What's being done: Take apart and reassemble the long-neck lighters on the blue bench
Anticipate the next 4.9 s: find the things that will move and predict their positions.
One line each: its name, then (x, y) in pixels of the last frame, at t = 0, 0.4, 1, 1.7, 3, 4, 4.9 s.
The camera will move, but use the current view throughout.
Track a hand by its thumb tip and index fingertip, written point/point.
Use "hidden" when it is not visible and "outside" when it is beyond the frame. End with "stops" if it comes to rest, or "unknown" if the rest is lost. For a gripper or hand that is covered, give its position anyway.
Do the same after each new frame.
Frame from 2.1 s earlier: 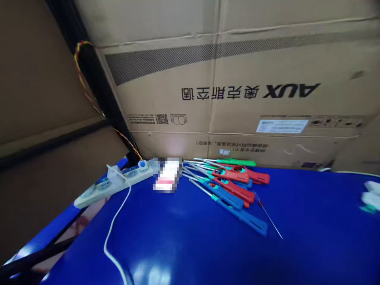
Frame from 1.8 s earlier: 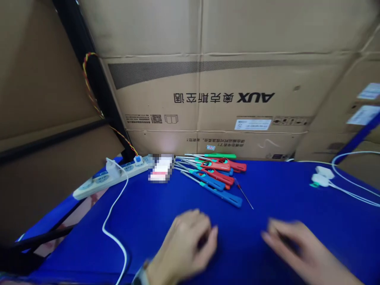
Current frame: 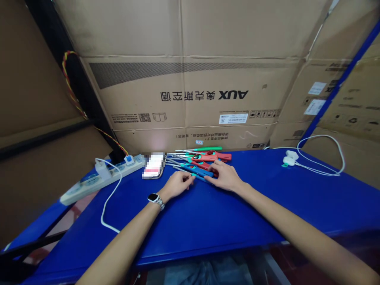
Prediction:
blue long-neck lighter: (195, 176) (195, 176) (195, 174) (195, 175) (194, 179) (189, 186) (192, 188)
left hand: (195, 176)/(190, 186) (202, 185)/(195, 192) (201, 180)/(195, 189) (199, 186)/(194, 192) (196, 183)/(194, 186) (199, 189)/(196, 181) (203, 202)/(203, 197)
right hand: (205, 177)/(209, 174) (206, 178)/(208, 173) (206, 178)/(208, 174) (205, 179)/(209, 174) (211, 182)/(214, 181) (212, 177)/(208, 171) unknown

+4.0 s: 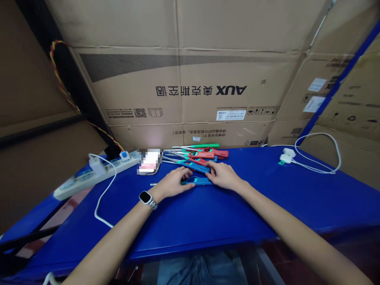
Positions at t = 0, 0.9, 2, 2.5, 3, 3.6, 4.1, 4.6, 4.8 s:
blue long-neck lighter: (185, 182) (189, 184) (189, 184) (189, 184) (189, 184) (180, 185) (177, 186) stops
small purple-handled screwdriver: hidden hidden (228, 174) (228, 174) (228, 174) (225, 172) (209, 164) (206, 166) (206, 166)
left hand: (195, 185)/(193, 178) (198, 198)/(198, 193) unknown

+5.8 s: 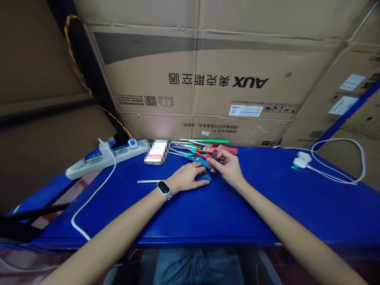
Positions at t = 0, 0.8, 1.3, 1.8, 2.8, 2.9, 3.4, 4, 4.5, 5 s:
right hand: (207, 160)/(217, 161) (206, 157)/(216, 158) (210, 156)/(209, 159) (210, 156)/(213, 159) (208, 153)/(214, 153) (209, 152)/(217, 154) (211, 150)/(215, 152) (214, 148)/(217, 150) (216, 148)/(211, 148) (216, 148)/(213, 151)

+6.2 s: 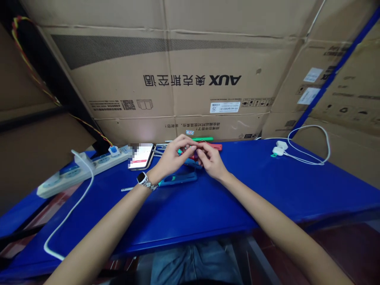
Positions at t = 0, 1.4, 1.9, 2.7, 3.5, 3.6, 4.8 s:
right hand: (197, 150)/(193, 150) (189, 160)/(195, 156) (194, 158)/(190, 160) (190, 160)/(190, 156) (190, 159)/(194, 158) (190, 158)/(192, 159) (191, 160)/(189, 158)

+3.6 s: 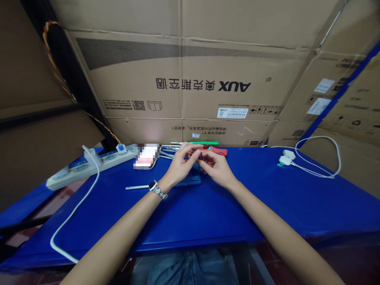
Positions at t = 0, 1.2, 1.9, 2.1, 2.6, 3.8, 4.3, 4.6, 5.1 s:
small purple-handled screwdriver: (199, 165) (199, 164) (201, 162) (208, 160) (214, 187) stops
left hand: (201, 152)/(204, 150) (201, 154)/(204, 153) (198, 150)/(196, 149) (198, 163)/(197, 165) (198, 179)/(197, 179) (192, 181)/(194, 180) (194, 181)/(195, 181) (192, 184)/(191, 177) (192, 189)/(190, 184)
right hand: (196, 161)/(198, 162) (197, 162)/(194, 161) (197, 160)/(196, 158) (203, 155)/(203, 156) (203, 180)/(208, 178) (196, 185)/(196, 178) (196, 187)/(197, 179) (197, 185)/(196, 177) (200, 182)/(199, 183)

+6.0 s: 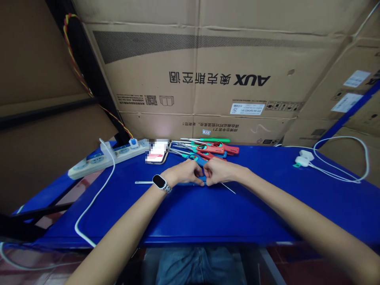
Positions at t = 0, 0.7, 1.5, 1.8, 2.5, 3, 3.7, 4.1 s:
right hand: (208, 183)/(209, 179) (206, 176)/(210, 177) (210, 182)/(209, 181) (209, 186)/(209, 182) (206, 174)/(210, 176) (207, 178)/(210, 179) (208, 178)/(207, 178) (207, 171)/(207, 174)

